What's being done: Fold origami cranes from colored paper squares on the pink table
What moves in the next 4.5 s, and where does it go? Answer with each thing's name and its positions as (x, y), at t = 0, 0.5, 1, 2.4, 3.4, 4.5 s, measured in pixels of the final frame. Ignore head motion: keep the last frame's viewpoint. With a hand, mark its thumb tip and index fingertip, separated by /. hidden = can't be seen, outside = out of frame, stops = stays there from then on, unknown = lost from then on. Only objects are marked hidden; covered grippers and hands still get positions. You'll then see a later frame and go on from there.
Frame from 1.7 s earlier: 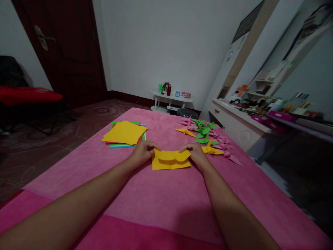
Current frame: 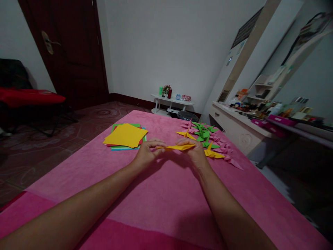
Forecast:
yellow origami paper sheet: (180, 147) (169, 152) (171, 147) (164, 157) (169, 154) (169, 168)
left hand: (166, 149)/(168, 147) (163, 148)/(160, 140) (168, 153)/(170, 149) (161, 146)/(160, 142) (163, 154)/(162, 149) (166, 163)/(162, 154)
right hand: (178, 146)/(178, 146) (174, 154)/(170, 154) (173, 149)/(172, 145) (180, 144)/(176, 144) (178, 152)/(180, 136) (172, 163)/(174, 157)

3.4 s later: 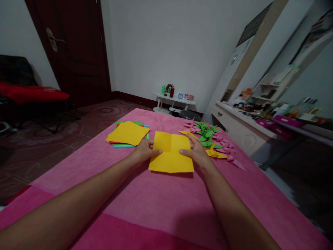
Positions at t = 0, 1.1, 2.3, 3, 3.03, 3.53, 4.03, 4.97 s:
yellow origami paper sheet: (171, 153) (171, 167) (166, 168) (178, 139) (178, 139) (168, 145) (170, 143) (172, 144)
left hand: (165, 153)/(164, 148) (168, 162)/(164, 152) (164, 156)/(157, 160) (175, 144)/(177, 140) (176, 144)/(178, 139) (171, 146)/(170, 142) (167, 147)/(166, 141) (166, 146)/(167, 142)
right hand: (180, 151)/(183, 135) (174, 162)/(176, 156) (178, 160)/(179, 162) (184, 147)/(185, 149) (184, 147)/(185, 150) (180, 149)/(180, 153) (176, 146)/(176, 141) (186, 143)/(186, 143)

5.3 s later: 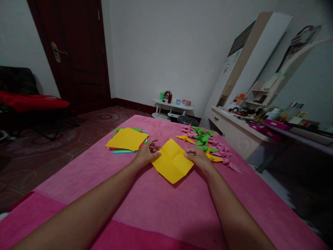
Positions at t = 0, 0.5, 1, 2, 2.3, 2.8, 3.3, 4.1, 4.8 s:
yellow origami paper sheet: (172, 161) (170, 169) (171, 154) (172, 157) (170, 158) (170, 158) (171, 155) stops
left hand: (162, 154)/(158, 141) (161, 161)/(167, 162) (165, 164)/(160, 164) (165, 156)/(161, 162) (163, 159)/(160, 158) (165, 162)/(161, 158) (168, 150)/(164, 155) (172, 147)/(170, 152) (172, 146)/(171, 148)
right hand: (184, 155)/(183, 154) (189, 179)/(171, 168) (175, 158)/(174, 158) (179, 158)/(179, 163) (178, 160)/(181, 163) (177, 161)/(180, 160) (176, 152)/(178, 152) (176, 148)/(177, 149) (177, 147)/(179, 150)

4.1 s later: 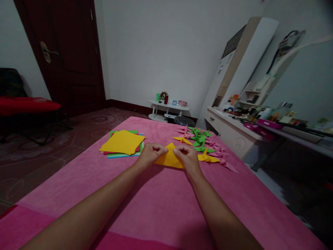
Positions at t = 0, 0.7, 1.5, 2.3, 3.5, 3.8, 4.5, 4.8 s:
yellow origami paper sheet: (170, 157) (170, 158) (170, 158) (170, 159) (170, 162) (170, 164) (169, 164) (167, 161)

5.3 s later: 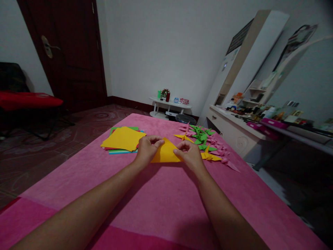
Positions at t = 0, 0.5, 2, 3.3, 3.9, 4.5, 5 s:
yellow origami paper sheet: (166, 152) (165, 149) (165, 174) (163, 175) (174, 174) (162, 178) (177, 176)
left hand: (164, 141)/(165, 141) (161, 139)/(161, 139) (165, 161)/(166, 159) (163, 182)/(171, 167) (163, 175)/(167, 166) (165, 177)/(170, 169) (172, 177)/(177, 181)
right hand: (174, 150)/(177, 149) (174, 152)/(177, 153) (170, 166)/(167, 168) (169, 174)/(167, 172) (147, 183)/(157, 158) (155, 183)/(162, 159) (195, 181)/(192, 175)

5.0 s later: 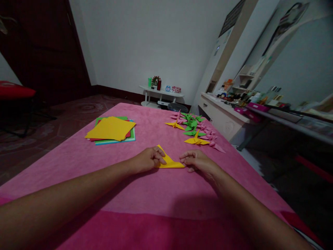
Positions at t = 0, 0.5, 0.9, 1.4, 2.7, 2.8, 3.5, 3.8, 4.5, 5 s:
yellow origami paper sheet: (166, 160) (167, 160) (166, 161) (164, 161) (156, 157) (155, 157) (162, 162) (157, 160) stops
left hand: (162, 162)/(167, 165) (168, 161)/(163, 167) (171, 164)/(168, 164) (175, 166)/(167, 166) (179, 171)/(168, 165) (179, 171)/(168, 165) (155, 169)/(160, 162) (146, 167)/(150, 160) (149, 168)/(150, 160) (148, 167)/(150, 157)
right hand: (183, 163)/(181, 159) (186, 165)/(179, 165) (186, 170)/(178, 169) (184, 172)/(181, 172) (183, 172)/(184, 171) (184, 171)/(183, 170) (182, 181)/(176, 175) (181, 179)/(178, 178) (155, 211)/(166, 172) (164, 165)/(169, 161)

